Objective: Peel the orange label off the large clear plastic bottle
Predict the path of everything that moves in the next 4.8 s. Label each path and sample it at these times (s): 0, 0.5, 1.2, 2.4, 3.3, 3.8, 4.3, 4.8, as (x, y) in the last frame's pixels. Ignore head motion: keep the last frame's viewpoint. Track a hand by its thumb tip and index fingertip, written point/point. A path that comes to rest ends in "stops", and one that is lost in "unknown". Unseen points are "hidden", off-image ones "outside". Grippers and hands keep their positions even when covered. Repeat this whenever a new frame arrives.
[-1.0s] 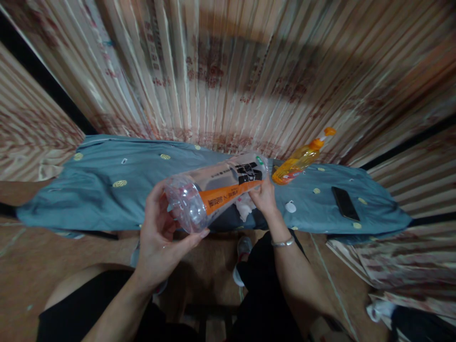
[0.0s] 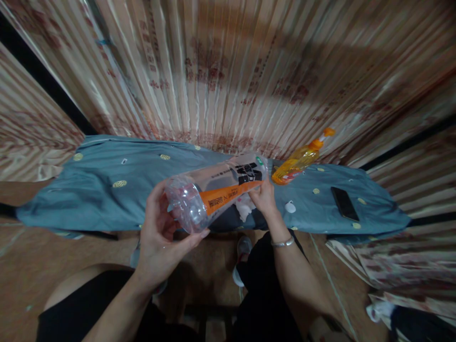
left hand: (209, 229)/(174, 181) (209, 229)/(173, 181) (209, 229)/(174, 181) (207, 229)/(171, 183) (201, 227)/(165, 178) (197, 224)/(162, 181) stops

